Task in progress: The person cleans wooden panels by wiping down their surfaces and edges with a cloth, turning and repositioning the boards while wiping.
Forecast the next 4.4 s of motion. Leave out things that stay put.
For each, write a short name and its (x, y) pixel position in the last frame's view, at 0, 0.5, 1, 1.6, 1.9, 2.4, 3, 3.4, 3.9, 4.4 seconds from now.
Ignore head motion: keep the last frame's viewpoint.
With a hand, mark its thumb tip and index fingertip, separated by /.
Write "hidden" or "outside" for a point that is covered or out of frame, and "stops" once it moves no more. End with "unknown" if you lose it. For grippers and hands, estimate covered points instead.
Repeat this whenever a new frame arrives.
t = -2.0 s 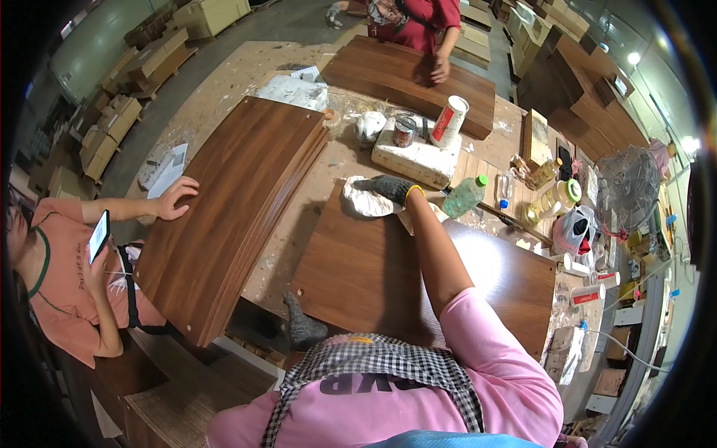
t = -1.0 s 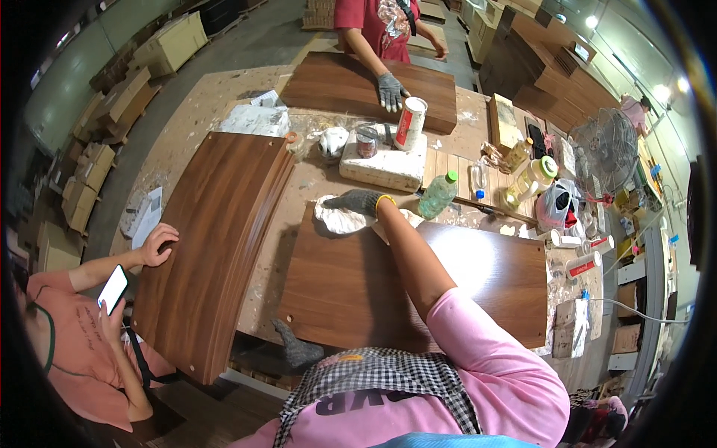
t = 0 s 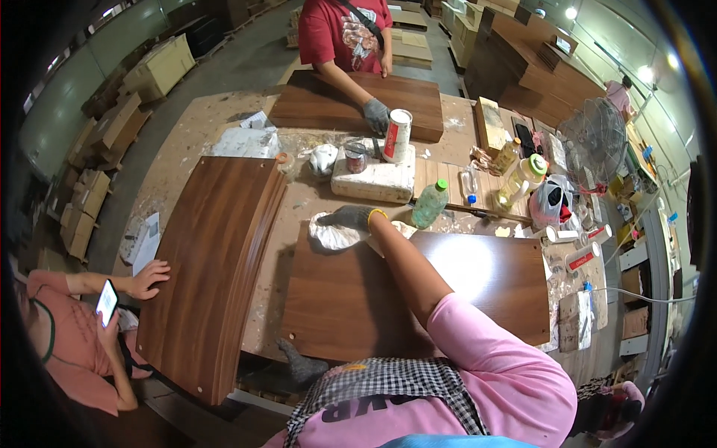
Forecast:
stained white cloth: (335, 234) (307, 198) (322, 238) stops
left hand: (255, 341)/(272, 336) (279, 348)/(293, 342) (279, 344)/(306, 333) (277, 344)/(302, 334) (278, 345)/(298, 344) stops
right hand: (321, 219)/(325, 234) (298, 175)/(303, 160) (312, 217)/(319, 210) (314, 228)/(329, 221) stops

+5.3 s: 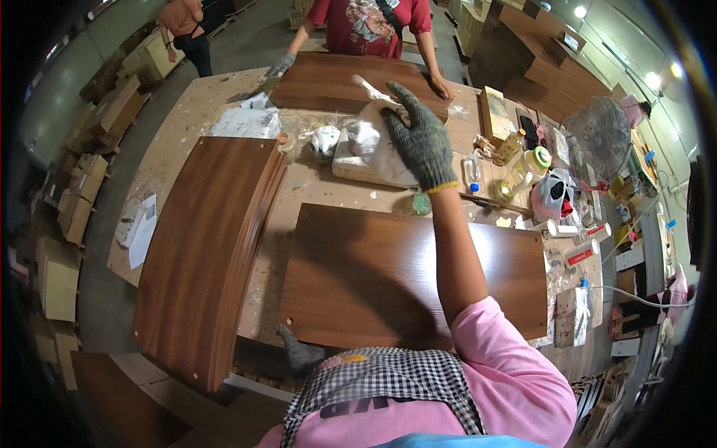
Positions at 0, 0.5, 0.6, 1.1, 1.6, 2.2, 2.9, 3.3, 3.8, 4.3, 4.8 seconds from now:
stained white cloth: (379, 140) (338, 248) (334, 246) (323, 229) (343, 224) (345, 222) (346, 222) (338, 224) (358, 220) (358, 221) (343, 223)
right hand: (387, 126)/(395, 104) (320, 246)/(321, 223) (320, 243)/(320, 222) (323, 213)/(331, 207) (328, 212)/(337, 207) (336, 208)/(347, 205) (334, 208)/(344, 206) (329, 209)/(340, 207) (331, 210)/(343, 207) (342, 206)/(354, 204) (336, 206)/(348, 206)

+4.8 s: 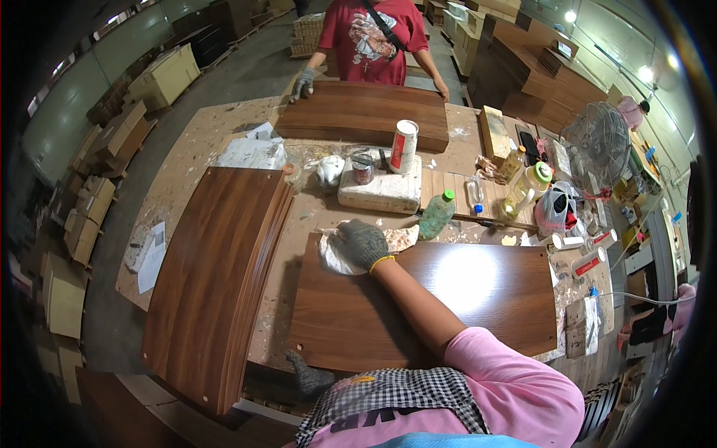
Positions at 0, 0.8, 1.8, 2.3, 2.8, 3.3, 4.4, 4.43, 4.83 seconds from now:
stained white cloth: (342, 252) (338, 253) (344, 253) (348, 244) (420, 192) (424, 206) (481, 271) stops
left hand: (285, 356)/(305, 358) (284, 353)/(307, 348) (282, 350)/(291, 346) (286, 354)/(293, 349) (277, 349)/(251, 347) (286, 308)/(265, 298) (304, 307)/(283, 302) stops
right hand: (334, 236)/(346, 235) (328, 239)/(339, 236) (329, 241)/(340, 238) (335, 229)/(340, 220) (415, 188)/(424, 174) (420, 197)/(424, 189) (463, 261)/(477, 246) stops

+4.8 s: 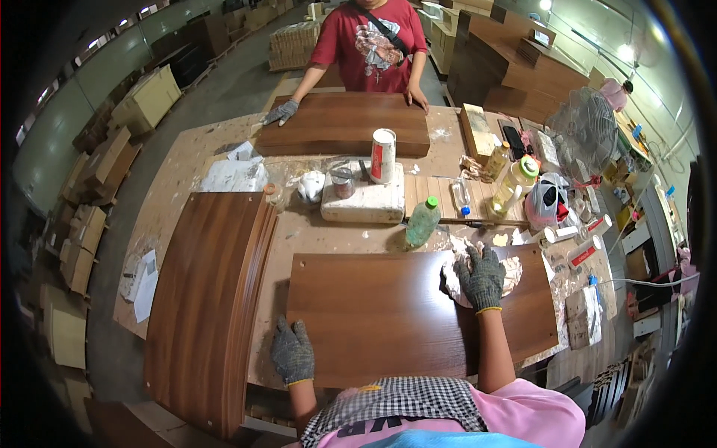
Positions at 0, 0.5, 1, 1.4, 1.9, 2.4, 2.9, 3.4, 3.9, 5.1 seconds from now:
stained white cloth: (476, 277) (475, 271) (526, 274) (533, 275) (531, 278) (532, 281) (533, 282) (533, 280) (531, 269) (531, 268)
left hand: (298, 324)/(279, 319) (297, 319)/(279, 314) (296, 318)/(281, 315) (296, 316)/(282, 313) (292, 315)/(277, 313) (303, 304)/(280, 291) (365, 251)/(354, 256) (363, 247)/(350, 253) (357, 245)/(345, 251) (354, 249)/(349, 250)
right hand: (461, 265)/(471, 251) (460, 259)/(471, 246) (530, 262)/(540, 258) (540, 262)/(549, 261) (539, 265)/(545, 266) (540, 269)/(549, 268) (542, 270)/(549, 270) (541, 269)/(549, 268) (541, 262)/(544, 264) (541, 254)/(544, 262)

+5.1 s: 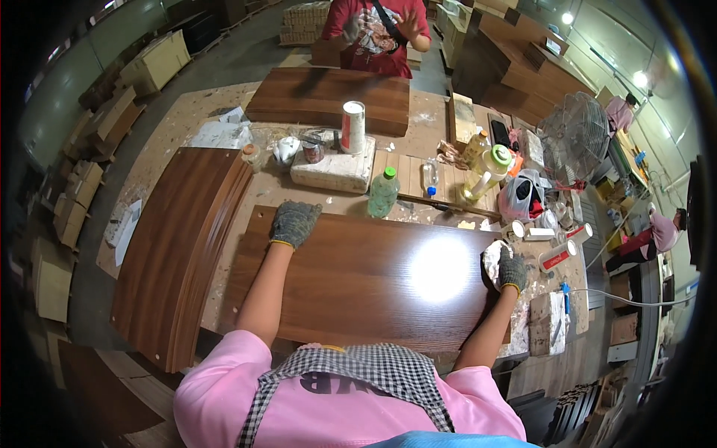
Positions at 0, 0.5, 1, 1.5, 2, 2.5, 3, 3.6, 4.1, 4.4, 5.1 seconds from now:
stained white cloth: (494, 261) (493, 261) (495, 262) (495, 262) (494, 260) (495, 261) (494, 262) (498, 262) (497, 258) (498, 259) (374, 270)
right hand: (506, 247)/(510, 258) (504, 245)/(510, 258) (505, 248)/(510, 257) (506, 248)/(510, 258) (505, 249)/(510, 259) (505, 248)/(511, 258) (505, 249)/(511, 260) (505, 244)/(512, 256) (506, 248)/(511, 253) (507, 247)/(513, 255) (366, 270)/(373, 243)

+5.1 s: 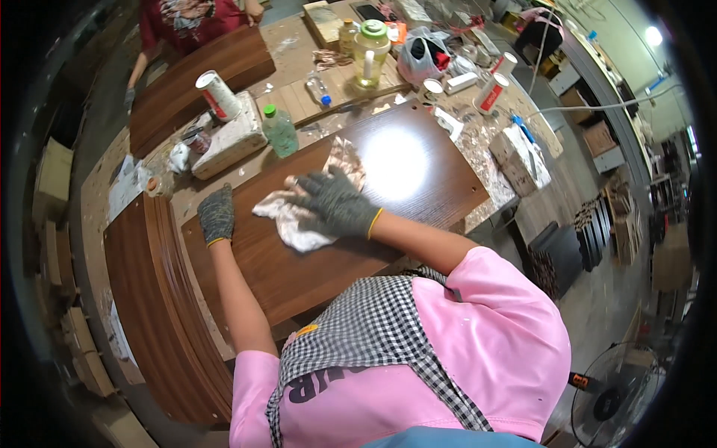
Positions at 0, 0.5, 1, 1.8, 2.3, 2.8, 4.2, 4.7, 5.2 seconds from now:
stained white cloth: (314, 207) (428, 132) (491, 156) (490, 163) stops
brown wooden panel: (336, 218) (329, 217) (341, 211) (332, 222) (329, 216) (320, 217) (345, 214) (344, 213) (332, 230)
left hand: (225, 193)/(223, 196) (227, 193)/(222, 196) (226, 190)/(223, 193) (226, 199)/(225, 204) (234, 189)/(232, 194) (307, 137)/(302, 131) (298, 154)/(294, 153) (291, 160)/(290, 157) (355, 200)/(352, 184)
right hand: (304, 213)/(294, 184) (427, 120)/(435, 115) (485, 153)/(489, 143) (438, 128)/(445, 130) (453, 117)/(456, 115) (488, 162)/(493, 150) (461, 130)/(462, 118) (424, 105)/(412, 97) (472, 122)/(462, 117)

